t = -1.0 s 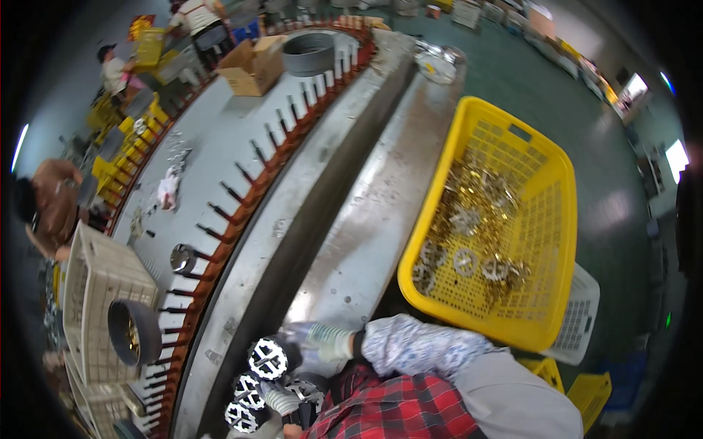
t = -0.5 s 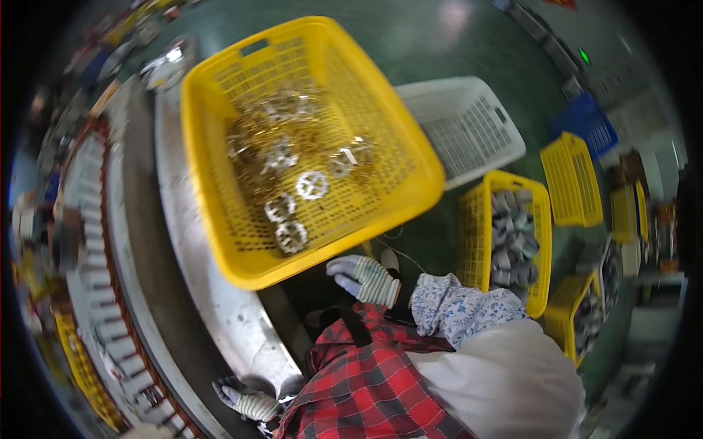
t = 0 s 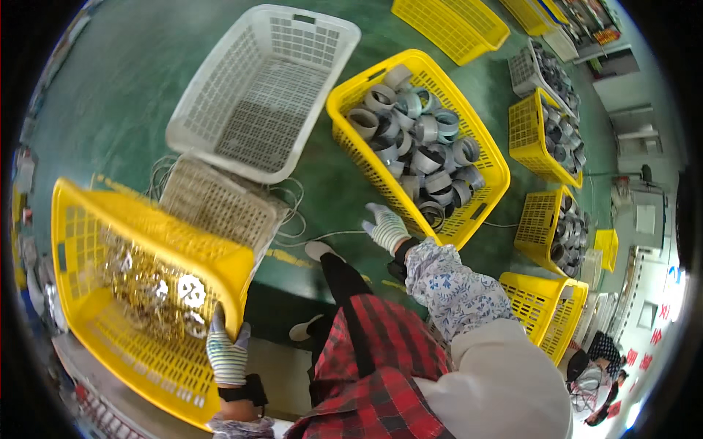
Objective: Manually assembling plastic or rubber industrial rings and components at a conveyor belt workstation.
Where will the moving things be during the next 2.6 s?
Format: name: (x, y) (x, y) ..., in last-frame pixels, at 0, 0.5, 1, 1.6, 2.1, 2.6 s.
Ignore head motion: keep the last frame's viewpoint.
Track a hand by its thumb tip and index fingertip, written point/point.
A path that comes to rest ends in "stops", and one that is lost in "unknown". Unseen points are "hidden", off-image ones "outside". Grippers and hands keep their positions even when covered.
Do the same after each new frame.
yellow basket of gray rings: (417, 148) (413, 148) (392, 192) (383, 212) stops
stack of gray plastic rings: (361, 123) (361, 123) (361, 123) (326, 231) (327, 231) (322, 282)
left hand: (242, 328)/(217, 309) (236, 318)/(218, 295) (236, 320)/(218, 296) (236, 330)/(215, 304) (242, 339)/(212, 314) (330, 305)/(318, 285)
right hand: (365, 222)/(370, 205) (404, 195)/(406, 190) (387, 271)/(389, 267) (330, 245)/(330, 240) (332, 244)/(328, 241) (327, 313)/(332, 309)

